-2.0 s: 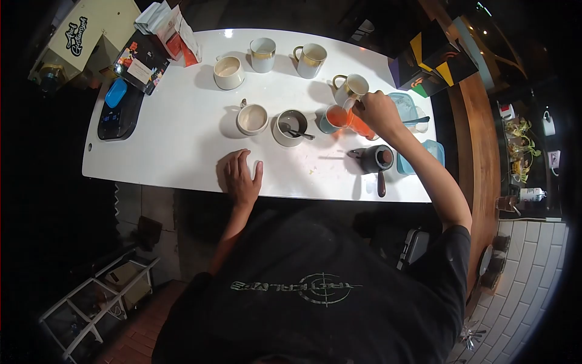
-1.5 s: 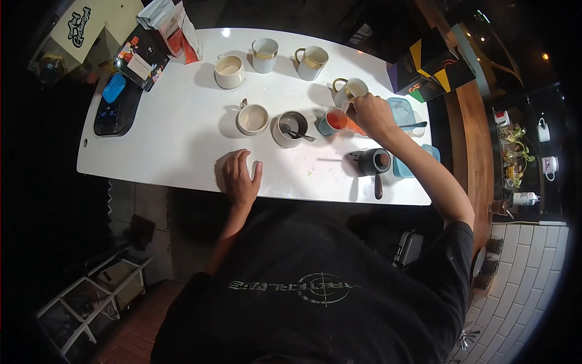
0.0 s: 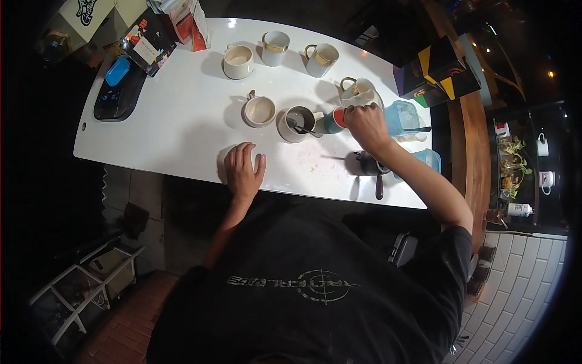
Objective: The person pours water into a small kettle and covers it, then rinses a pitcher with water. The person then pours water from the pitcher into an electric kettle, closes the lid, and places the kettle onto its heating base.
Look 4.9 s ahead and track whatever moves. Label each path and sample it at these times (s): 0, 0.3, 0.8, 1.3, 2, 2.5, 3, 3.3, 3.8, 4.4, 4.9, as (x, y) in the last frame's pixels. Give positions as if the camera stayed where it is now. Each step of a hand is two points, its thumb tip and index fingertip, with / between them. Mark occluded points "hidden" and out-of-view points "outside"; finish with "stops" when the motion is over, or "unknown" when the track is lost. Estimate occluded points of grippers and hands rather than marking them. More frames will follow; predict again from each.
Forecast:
clear glass server: (364, 102) (367, 119) (357, 175) (336, 173) (328, 166) stops
small teal cup: (336, 120) (336, 120) (336, 120) (336, 120) (336, 120) (336, 120) (340, 120) (341, 121) (360, 114) (291, 44) (231, 36)
wide cream mug: (237, 61) (237, 61) (237, 61) (237, 61) (237, 61) (237, 61) (237, 61) (238, 62) (230, 70) (212, 104) (212, 104)
left hand: (262, 157)/(253, 145) (264, 156)/(255, 146) (267, 157)/(258, 147) (266, 157)/(258, 148) (256, 154)/(252, 150) (251, 149)/(249, 151) (234, 90)/(217, 70) (247, 78)/(227, 53) (240, 80)/(222, 60) (215, 123)/(192, 88) (174, 121)/(160, 106)
right hand: (354, 117)/(354, 117) (373, 110)/(379, 116) (391, 174)/(384, 184) (365, 180)/(356, 193) (356, 174)/(355, 176) (364, 156)/(381, 136) (339, 131)/(345, 103) (337, 127)/(343, 106) (354, 119)/(363, 97) (282, 49)/(284, 20) (228, 40)/(224, 23)

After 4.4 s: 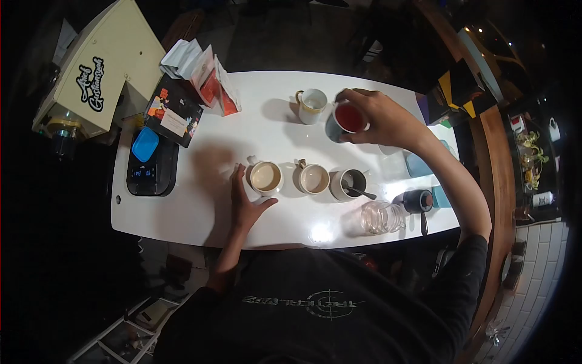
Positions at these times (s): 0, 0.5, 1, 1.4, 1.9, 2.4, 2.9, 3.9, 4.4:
small teal cup: (346, 121) (268, 102) stops
white mug with gold handle: (313, 106) (313, 106) (313, 106) (313, 106) (313, 106) (308, 110) (325, 138) (333, 139) (333, 139)
white mug with gold handle: (356, 112) (356, 112) (356, 112) (356, 112) (356, 112) (356, 112) (356, 112) (357, 119) (360, 144)
left hand: (273, 197)/(244, 168) (229, 200)/(208, 185) (225, 200)/(209, 184) (225, 200)/(211, 184) (226, 197)/(212, 184) (226, 197)/(212, 184) (226, 197)/(214, 185) (272, 195)/(253, 167) (274, 200)/(257, 173)
right hand: (346, 138)/(341, 102) (270, 110)/(259, 90) (266, 107)/(259, 88) (266, 107)/(259, 88) (271, 92)/(267, 67) (312, 116)/(300, 99) (331, 146)/(319, 126) (363, 126)/(357, 103) (369, 154)/(363, 127)

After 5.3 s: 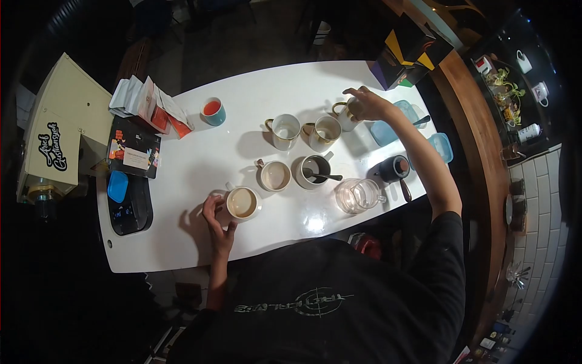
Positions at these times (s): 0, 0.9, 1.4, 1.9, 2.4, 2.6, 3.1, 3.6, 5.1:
wide cream mug: (243, 203) (256, 199) stops
steel and black electric kettle: hidden hidden (437, 335) (437, 335) (437, 335) (437, 335) (437, 335) (439, 336) (446, 224)
left hand: (236, 223)/(209, 197) (263, 219)/(262, 219) (409, 293)/(424, 271) (437, 338)/(453, 324) (458, 289)/(461, 289) (462, 283)/(461, 286) (458, 299)/(457, 302) (453, 308)/(452, 311) (410, 174)/(416, 163)
right hand: (358, 120)/(346, 94) (425, 186)/(420, 165) (418, 287)/(421, 270) (442, 336)/(442, 315) (456, 331)/(455, 324) (454, 336)/(453, 332) (438, 354)/(437, 354) (438, 354)/(432, 351) (489, 236)/(474, 246)

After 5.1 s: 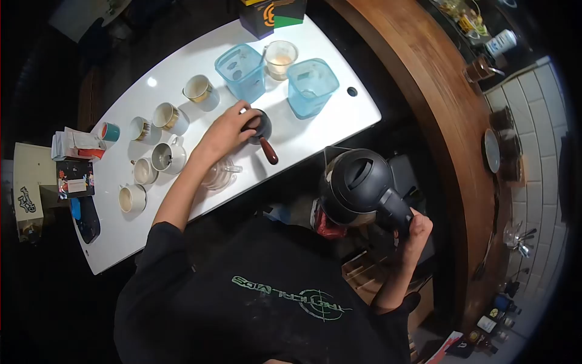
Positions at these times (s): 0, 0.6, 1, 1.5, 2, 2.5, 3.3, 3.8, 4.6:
steel and black electric kettle: (358, 187) (314, 146) (307, 135) (311, 132) (307, 126) (304, 122) (312, 113) (302, 112) (297, 106)
small black kettle lid with wooden knob: (255, 121) (183, 132) (182, 170) (182, 178) (179, 181) (179, 187) (178, 189) (176, 191) (175, 193)
left hand: (253, 133)/(259, 115) (181, 135)/(171, 123) (174, 176)/(163, 166) (170, 184)/(161, 176) (166, 187)/(159, 177) (166, 194)/(159, 184) (163, 197)/(159, 185) (161, 197)/(157, 187) (160, 199)/(157, 190)
right hand: (421, 214)/(398, 227) (335, 104)/(347, 137) (277, 80)/(300, 104) (258, 71)/(283, 92) (231, 67)/(268, 83) (226, 66)/(261, 83) (224, 62)/(259, 70) (214, 65)/(244, 69) (204, 68)/(235, 66)

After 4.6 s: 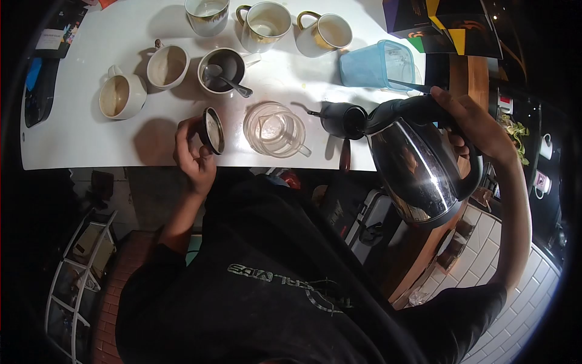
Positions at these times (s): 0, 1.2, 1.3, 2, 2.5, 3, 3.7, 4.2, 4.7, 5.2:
steel and black electric kettle: (415, 162) (414, 158) (413, 163) (409, 210) (424, 238) (417, 224) (422, 181) (423, 175) (425, 184) (407, 227)
small black kettle lid with wooden knob: (213, 131) (214, 141) (221, 150) (329, 140) (357, 132) (325, 132) (308, 160) (317, 162) (329, 144) (369, 129)
left hand: (208, 147)/(193, 117) (211, 160)/(188, 122) (219, 177)/(194, 131) (328, 158)/(340, 128) (362, 153)/(374, 128) (330, 153)/(337, 127) (308, 179)/(309, 152) (316, 179)/(319, 154) (329, 160)/(336, 134) (368, 138)/(378, 123)
right hand: (434, 91)/(454, 136) (437, 87)/(453, 132) (441, 94)/(453, 132) (465, 217)/(455, 222) (467, 267)/(450, 263) (468, 215)/(444, 224) (446, 110)/(445, 147) (432, 100)/(431, 124) (453, 123)/(444, 150) (460, 249)/(442, 251)

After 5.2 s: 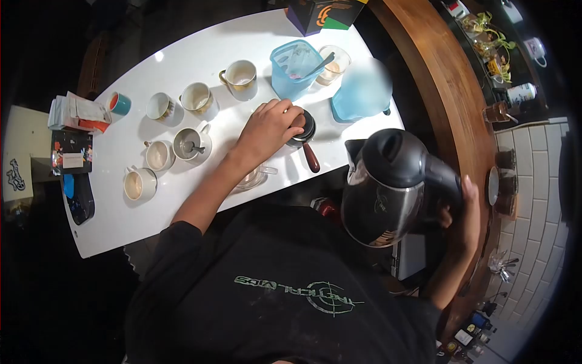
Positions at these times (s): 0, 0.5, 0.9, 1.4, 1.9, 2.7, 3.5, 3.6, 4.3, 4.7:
steel and black electric kettle: (386, 187) (403, 205) (400, 209) (357, 229) (228, 318) (185, 331) (214, 301) (216, 302) (193, 269) (190, 260)
left hand: (298, 131)/(298, 114) (309, 133)/(310, 117) (305, 137)/(307, 118) (262, 247)/(257, 249) (269, 349)/(257, 333) (191, 341)/(199, 341) (219, 316)/(226, 317) (222, 316)/(228, 317) (199, 284)/(205, 279) (194, 277)/(199, 273)
right hand: (467, 175)/(449, 191) (465, 237)/(438, 245) (465, 245)/(438, 250) (429, 260)/(410, 246) (260, 330)/(261, 321) (257, 266)/(253, 262) (252, 285)/(255, 282) (260, 288)/(264, 285) (181, 218)/(179, 214) (169, 199)/(168, 187)

